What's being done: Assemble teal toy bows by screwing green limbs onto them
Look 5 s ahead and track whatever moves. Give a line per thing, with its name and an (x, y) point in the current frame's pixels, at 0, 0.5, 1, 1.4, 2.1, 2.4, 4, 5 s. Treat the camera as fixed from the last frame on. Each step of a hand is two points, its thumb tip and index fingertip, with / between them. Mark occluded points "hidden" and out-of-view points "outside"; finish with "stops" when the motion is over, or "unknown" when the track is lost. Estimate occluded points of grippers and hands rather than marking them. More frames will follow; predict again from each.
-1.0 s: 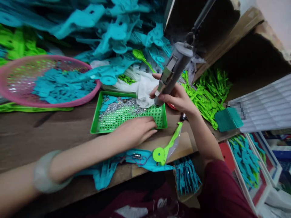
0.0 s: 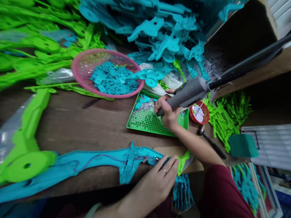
gray electric screwdriver: (186, 96) (181, 95) (273, 131) (236, 139) (203, 100) (190, 98) (231, 158) (186, 98)
green bow limb with clear blade: (185, 160) (185, 158) (188, 153) (191, 153) (187, 157) (186, 157) (189, 151) (182, 156)
left hand: (172, 185)/(179, 171) (176, 176)/(182, 165) (171, 179)/(181, 166) (171, 178)/(181, 166) (174, 176)/(183, 165) (175, 176)/(182, 165) (173, 172)/(181, 162) (174, 171)/(179, 159)
right hand: (161, 100)/(164, 89) (159, 99)/(162, 93) (232, 122)/(237, 115) (220, 132)/(222, 130) (185, 107)/(189, 96) (168, 101)/(173, 94) (206, 151)/(208, 143) (158, 102)/(161, 95)

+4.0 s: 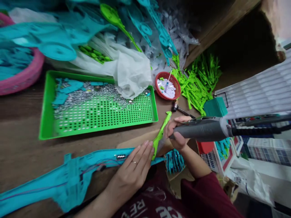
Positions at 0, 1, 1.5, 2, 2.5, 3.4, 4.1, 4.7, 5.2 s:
gray electric screwdriver: (200, 130) (131, 70) (150, 92) (175, 122) (210, 165) (201, 173) (215, 136) (222, 115) (159, 34)
green bow limb with clear blade: (160, 135) (153, 144) (154, 143) (154, 143) (161, 134) stops
teal bow half with wiring: (73, 180) (73, 180) (73, 180) (73, 180) (73, 180) (73, 180) (73, 180) (69, 173) (88, 168)
left hand: (147, 163)/(154, 150) (146, 162)/(151, 147) (145, 160)/(152, 146) (146, 159)/(152, 146) (147, 158)/(153, 147) (147, 159)/(153, 147) (147, 161)/(155, 147) (118, 185)/(127, 167) (56, 191)/(79, 166)
right hand: (173, 132)/(175, 121) (45, 84)/(72, 72) unknown

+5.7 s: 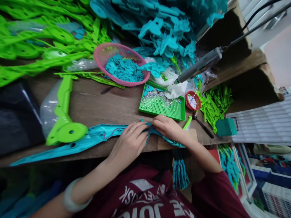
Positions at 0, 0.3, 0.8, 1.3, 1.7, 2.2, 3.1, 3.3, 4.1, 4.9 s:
teal bow half with wiring: (146, 127) (145, 126) (143, 125) (144, 125) (144, 127) (149, 128) (151, 128) (153, 128) (154, 129) (152, 129)
left hand: (147, 136)/(150, 133) (147, 136)/(150, 132) (147, 138)/(151, 134) (145, 138)/(152, 132) (152, 135)/(153, 129) (155, 135)/(154, 131) (154, 132)/(155, 132) (154, 133)/(157, 131) (158, 133)/(159, 129) (159, 131)/(161, 128)
right hand: (153, 127)/(152, 129) (152, 124)/(151, 127) (150, 124)/(150, 127) (154, 126)/(151, 124) (165, 128)/(163, 128) (166, 130)/(163, 130) (171, 139)/(169, 138) (170, 140)/(166, 139) (174, 137)/(171, 137) (171, 142)/(166, 139)

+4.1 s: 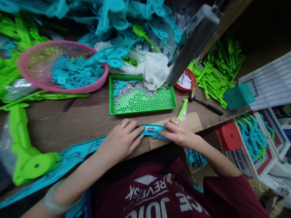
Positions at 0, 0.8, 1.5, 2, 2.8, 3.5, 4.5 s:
teal bow half with wiring: (139, 130) (138, 131) (137, 131) (137, 131) (133, 132) (134, 132) (128, 134)
left hand: (143, 135)/(145, 128) (144, 132)/(148, 126) (143, 132)/(142, 131) (141, 132)/(141, 132) (134, 139)/(136, 135) (141, 142)/(142, 131) (135, 146)/(133, 137)
right hand: (163, 134)/(161, 133) (163, 138)/(158, 135) (165, 134)/(163, 135) (156, 127)/(153, 129) (158, 141)/(152, 137) (157, 137)/(153, 132) (154, 127)/(151, 129)

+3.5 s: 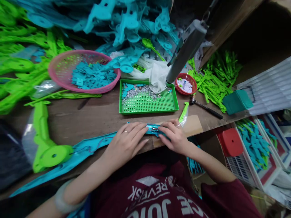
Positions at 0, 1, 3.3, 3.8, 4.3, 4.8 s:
teal bow half with wiring: (139, 130) (134, 132) hidden hidden hidden (128, 137)
left hand: (146, 139)/(147, 129) (140, 143)/(138, 135) unknown
right hand: (160, 136)/(157, 131) (158, 126)/(155, 128) (136, 73)/(135, 70) (140, 76)/(134, 73) (140, 12)/(134, 17) unknown

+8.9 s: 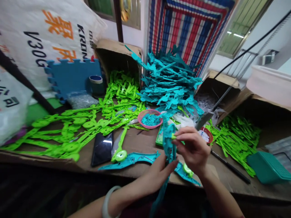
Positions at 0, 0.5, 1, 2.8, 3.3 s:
teal bow cover half: (170, 145) (179, 146) (159, 154) hidden hidden
left hand: (175, 161)/(175, 152) (158, 153)/(165, 144) (149, 153)/(148, 149) unknown

